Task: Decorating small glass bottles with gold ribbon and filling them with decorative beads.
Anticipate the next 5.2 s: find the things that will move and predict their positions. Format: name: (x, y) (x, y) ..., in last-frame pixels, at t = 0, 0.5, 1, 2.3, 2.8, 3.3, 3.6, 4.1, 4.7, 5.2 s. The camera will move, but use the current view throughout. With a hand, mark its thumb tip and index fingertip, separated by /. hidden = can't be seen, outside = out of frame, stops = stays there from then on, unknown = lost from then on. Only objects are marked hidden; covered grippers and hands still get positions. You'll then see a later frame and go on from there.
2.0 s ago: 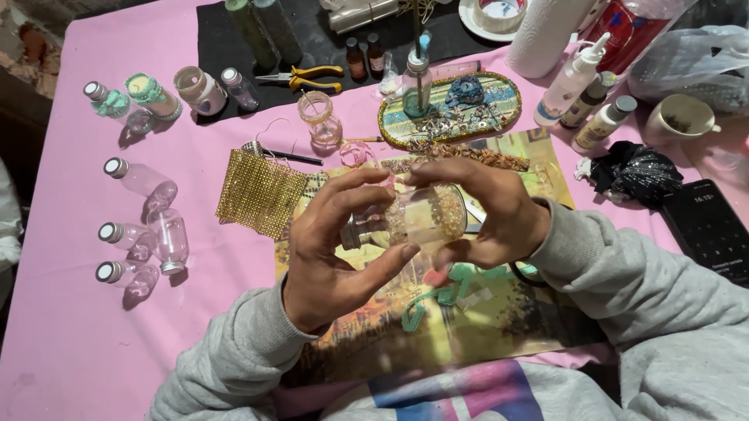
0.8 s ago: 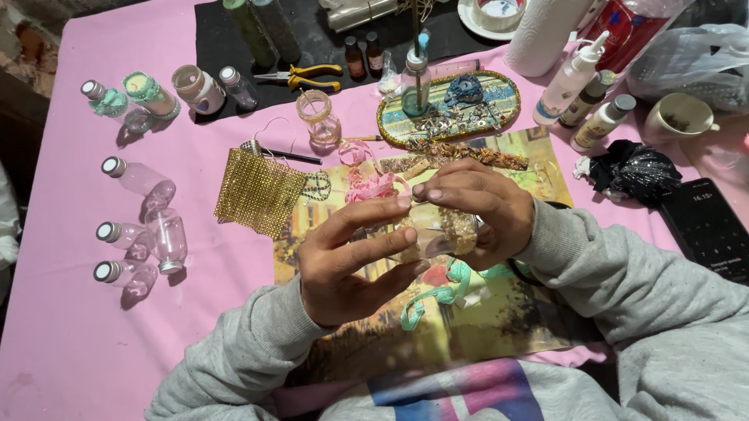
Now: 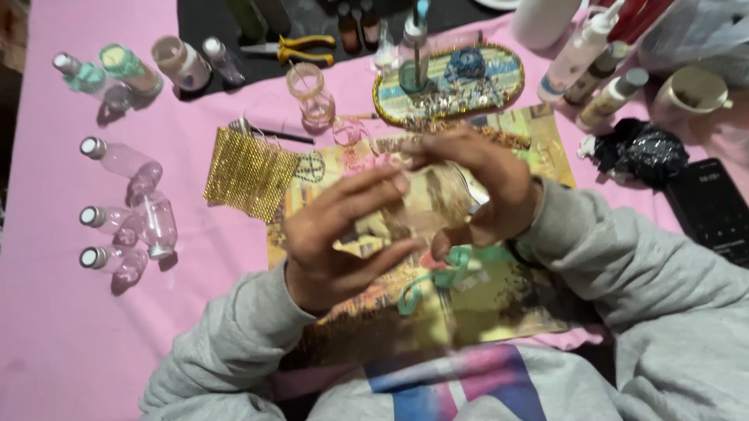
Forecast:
capped glass bottle with gold ribbon bands: (419, 201) (347, 154) (365, 165) (404, 212) (399, 215) (397, 219) (401, 218) (401, 217) (399, 216) (407, 203)
left hand: (417, 249)/(397, 187) (357, 188)/(320, 144) (376, 196)/(343, 147) (421, 233)/(410, 184) (419, 236)/(407, 186) (418, 238)/(404, 188) (421, 238)/(404, 189) (415, 240)/(402, 189) (416, 241)/(404, 190) (413, 231)/(394, 179)
right hand: (434, 246)/(431, 148) (429, 189)/(432, 183) (419, 241)/(417, 234) (430, 234)/(429, 201) (429, 231)/(418, 198) (429, 228)/(414, 198) (437, 217)/(418, 194) (443, 236)/(411, 209) (439, 235)/(411, 211) (462, 196)/(443, 159)

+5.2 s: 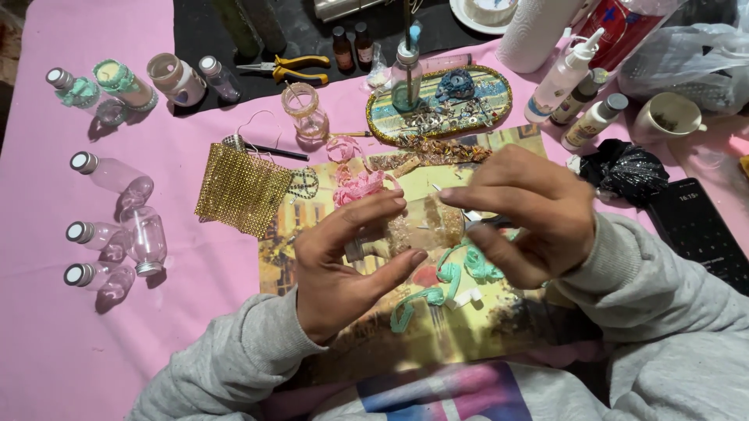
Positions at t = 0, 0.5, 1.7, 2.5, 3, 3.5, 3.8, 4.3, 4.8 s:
capped glass bottle with gold ribbon bands: (412, 229) (413, 245) (392, 204) (384, 188) (391, 200) (393, 206) (393, 211) (415, 234) (400, 240)
left hand: (417, 259)/(398, 205) (412, 269)/(398, 216) (396, 237)/(374, 183) (390, 223)/(359, 176) (398, 233)/(370, 183) (398, 236)/(375, 186) (398, 243)/(376, 190) (427, 256)/(411, 206) (424, 259)/(415, 206)
right hand: (473, 228)/(455, 190) (435, 275)/(406, 223) (479, 179)/(488, 162) (441, 240)/(435, 230) (411, 275)/(414, 267) (405, 262)/(415, 261) (425, 254)/(425, 246) (471, 261)/(470, 249) (449, 234)/(427, 224)

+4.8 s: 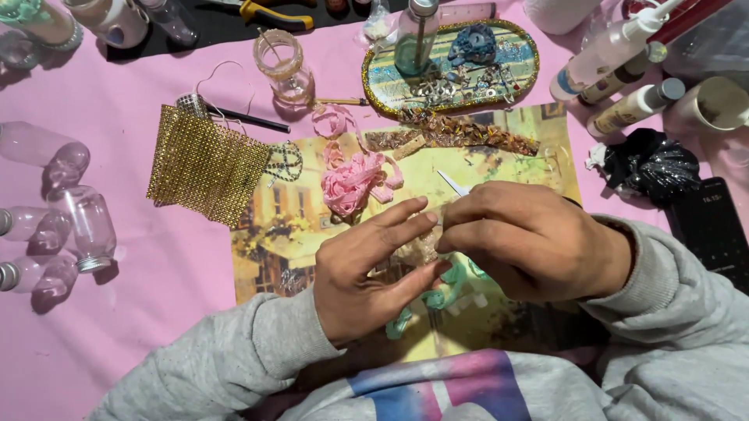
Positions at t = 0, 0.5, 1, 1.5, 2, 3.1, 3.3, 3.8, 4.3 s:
right hand: (468, 250)/(448, 239) (465, 253)/(450, 236) (469, 249)/(455, 232) (480, 251)/(464, 244) (473, 247)/(455, 235) (465, 251)/(445, 237) (463, 246)/(446, 231) (465, 234)/(463, 218) (468, 268)/(440, 228)

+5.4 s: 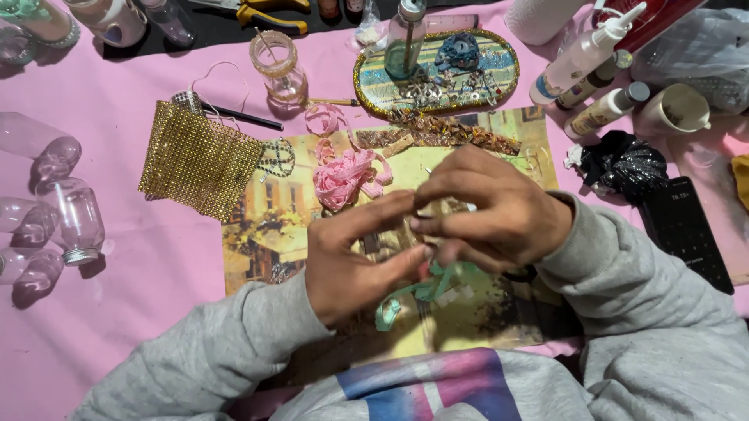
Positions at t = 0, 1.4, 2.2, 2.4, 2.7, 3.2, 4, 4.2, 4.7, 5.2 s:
capped glass bottle with gold ribbon bands: (404, 237) (410, 183) (410, 133) (413, 129) (413, 131) (427, 122) (442, 114) (438, 117) (436, 114) (432, 118)
open glass jar with gold trim: (280, 70) (280, 70) (280, 70) (280, 70) (280, 70) (290, 72) (400, 142) (396, 143) (388, 134) (292, 88)
left hand: (421, 251)/(413, 198) (361, 182)/(367, 125) (363, 165)/(362, 156) (359, 169)/(365, 171) (359, 164)/(354, 170) (313, 87)/(252, 36) (401, 156)/(392, 119) (397, 154)/(389, 118) (388, 148)/(381, 109) (311, 98)/(283, 65)
right hand: (434, 262)/(414, 223) (413, 211)/(400, 152) (444, 128)/(404, 123) (443, 121)/(402, 120) (441, 114)/(399, 128) (454, 107)/(408, 111) (471, 99)/(426, 95) (468, 103)/(421, 99) (467, 102)/(420, 99) (462, 107)/(415, 106)

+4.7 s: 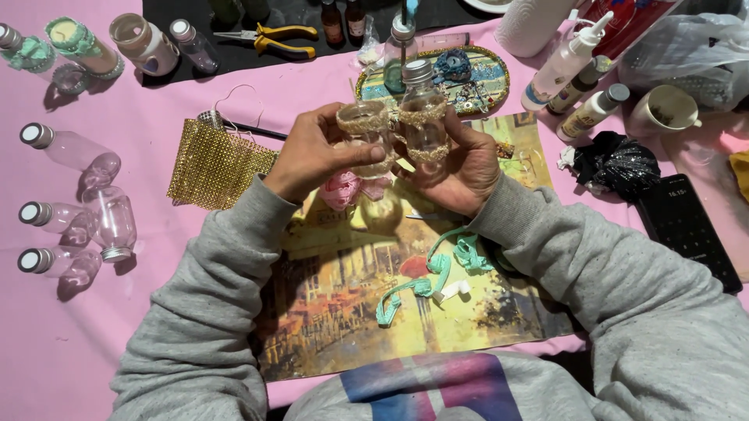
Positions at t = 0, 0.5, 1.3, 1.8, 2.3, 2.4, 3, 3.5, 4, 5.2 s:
capped glass bottle with gold ribbon bands: (424, 119) (421, 123) (419, 125) (417, 125) (411, 131) (408, 133) (403, 133) (411, 134) stops
open glass jar with gold trim: (367, 138) (289, 102) (283, 92) stops
left hand: (378, 153)/(373, 118) (312, 111)/(285, 82) (311, 92)/(244, 48) (441, 286)/(427, 273) (431, 255)/(452, 230) (434, 241)/(447, 210) (414, 190)/(417, 155) (420, 261)/(395, 243) (431, 253)/(397, 247) (429, 245)/(399, 242)
right hand: (452, 106)/(409, 106) (448, 111)/(406, 113) (447, 113)/(403, 116) (447, 113)/(401, 115) (441, 120)/(398, 123) (437, 123)/(395, 126) (432, 128)/(394, 132) (438, 123)/(397, 124) stops

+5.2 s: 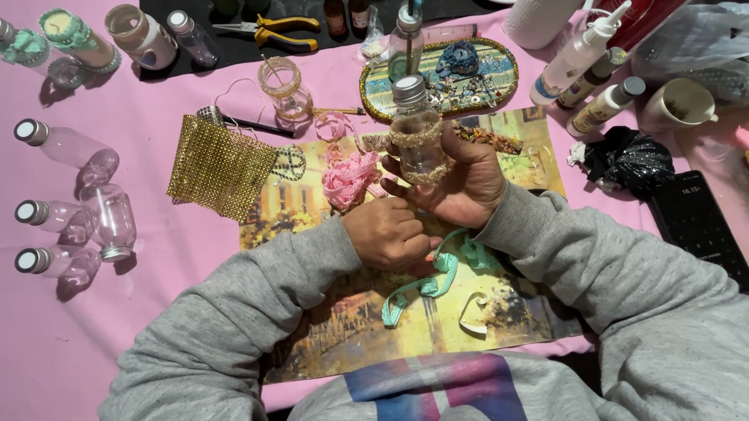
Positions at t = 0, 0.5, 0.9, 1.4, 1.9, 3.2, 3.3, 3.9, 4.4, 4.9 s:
capped glass bottle with gold ribbon bands: (418, 137) (418, 137) (417, 137) (420, 137) (424, 134) (412, 178) (411, 177) (416, 201) (423, 228) (428, 228)
left hand: (435, 247)/(404, 244) (435, 246)/(403, 244) (435, 246)/(403, 244) (435, 247)/(405, 245) (435, 246)/(404, 245) (425, 207)/(410, 139) (425, 207)/(410, 139) (426, 235)/(418, 168) (439, 258)/(425, 220) (437, 250)/(431, 221)
right hand: (448, 123)/(399, 124) (448, 122)/(399, 123) (446, 124)/(399, 124) (450, 121)/(400, 124) (457, 118)/(402, 123) (419, 206)/(428, 151) (425, 209)/(431, 149) (476, 200)/(491, 199) (455, 265)/(476, 260) (448, 250)/(475, 254)

